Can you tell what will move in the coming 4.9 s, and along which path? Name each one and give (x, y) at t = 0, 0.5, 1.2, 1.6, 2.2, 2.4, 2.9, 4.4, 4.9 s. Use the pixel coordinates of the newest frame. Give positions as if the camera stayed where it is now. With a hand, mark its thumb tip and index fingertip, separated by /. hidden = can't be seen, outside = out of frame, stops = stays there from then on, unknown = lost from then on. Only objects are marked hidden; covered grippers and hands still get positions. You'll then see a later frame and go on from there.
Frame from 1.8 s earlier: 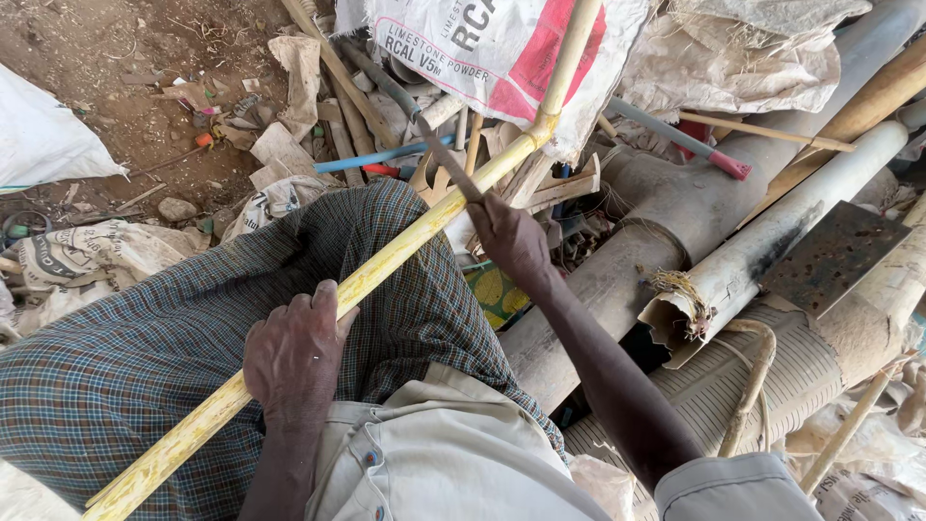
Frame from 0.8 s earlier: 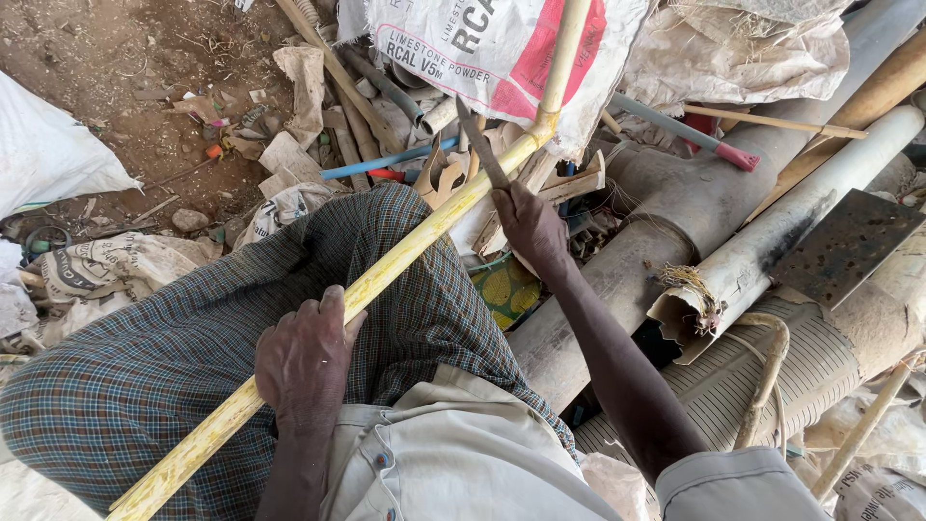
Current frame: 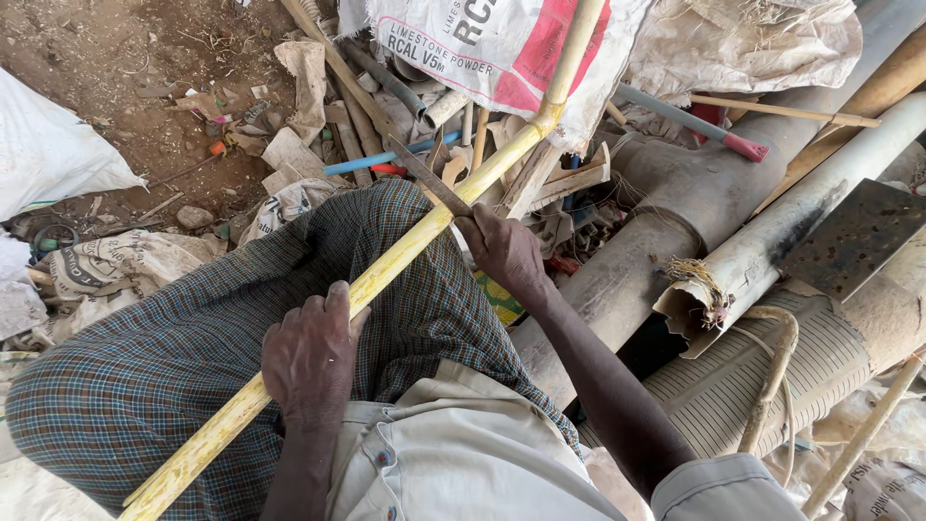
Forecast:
yellow pipe with elbow joint: (368, 282) (365, 282) (363, 287) (362, 285) (363, 288) (361, 288) (357, 291) stops
knife with green handle: (444, 192) (455, 190) (501, 155) (474, 168) (502, 159) (467, 184) (483, 167) (443, 199) (440, 211)
right hand: (466, 214)/(481, 226) (472, 215)/(482, 227) (502, 186)/(502, 203) (483, 197)/(492, 211) (495, 192)/(500, 210) (481, 214)/(487, 229) (490, 195)/(496, 207) (469, 217)/(473, 230) (464, 227)/(476, 236)

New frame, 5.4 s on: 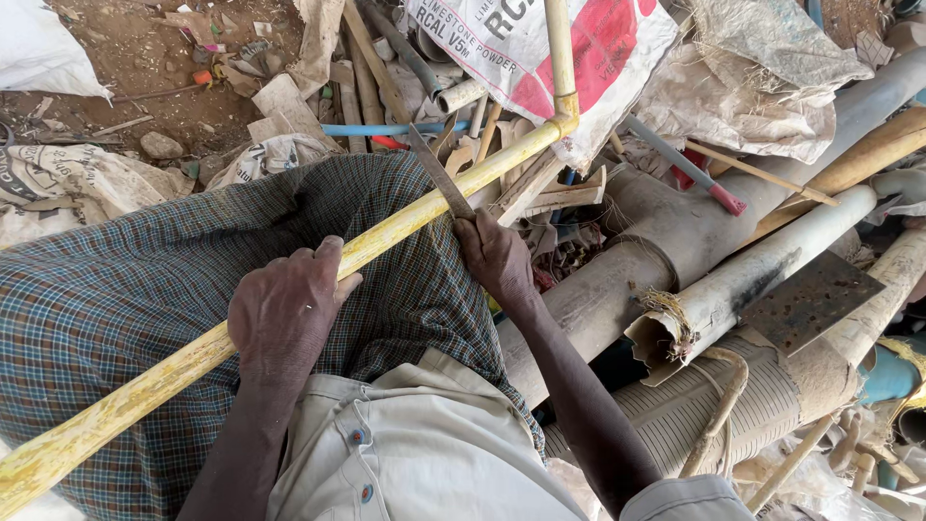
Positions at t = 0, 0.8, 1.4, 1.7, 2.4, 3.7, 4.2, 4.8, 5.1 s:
yellow pipe with elbow joint: (350, 256) (352, 253) (353, 253) (352, 251) (345, 255) (248, 332) (292, 293) (297, 288) (301, 279)
knife with green handle: (450, 192) (542, 143) (498, 157) (498, 163) (618, 136) (413, 175) (426, 150) (426, 146) (430, 137)
left hand: (355, 285)/(325, 246) (359, 285)/(326, 250) (363, 283)/(328, 256) (359, 281)/(326, 251) (355, 282)/(322, 255) (349, 309)/(321, 276) outside outside outside
right hand: (467, 220)/(474, 231) (528, 170)/(525, 191) (494, 186)/(495, 200) (496, 198)/(492, 208) (554, 190)/(562, 193) (418, 217)/(425, 204) (426, 200)/(440, 191) (423, 196)/(439, 191) (430, 190)/(442, 186)

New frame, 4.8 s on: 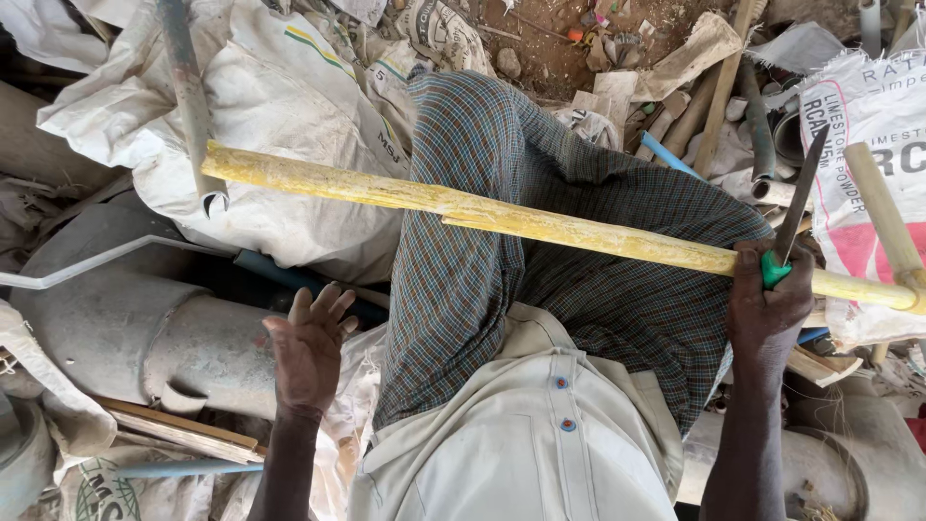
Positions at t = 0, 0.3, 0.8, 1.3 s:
knife with green handle: (794, 214) (803, 211) (801, 220) (770, 219)
left hand: (271, 319)/(316, 284) (247, 323)/(295, 276) (387, 337)/(373, 303) (388, 350)/(391, 324)

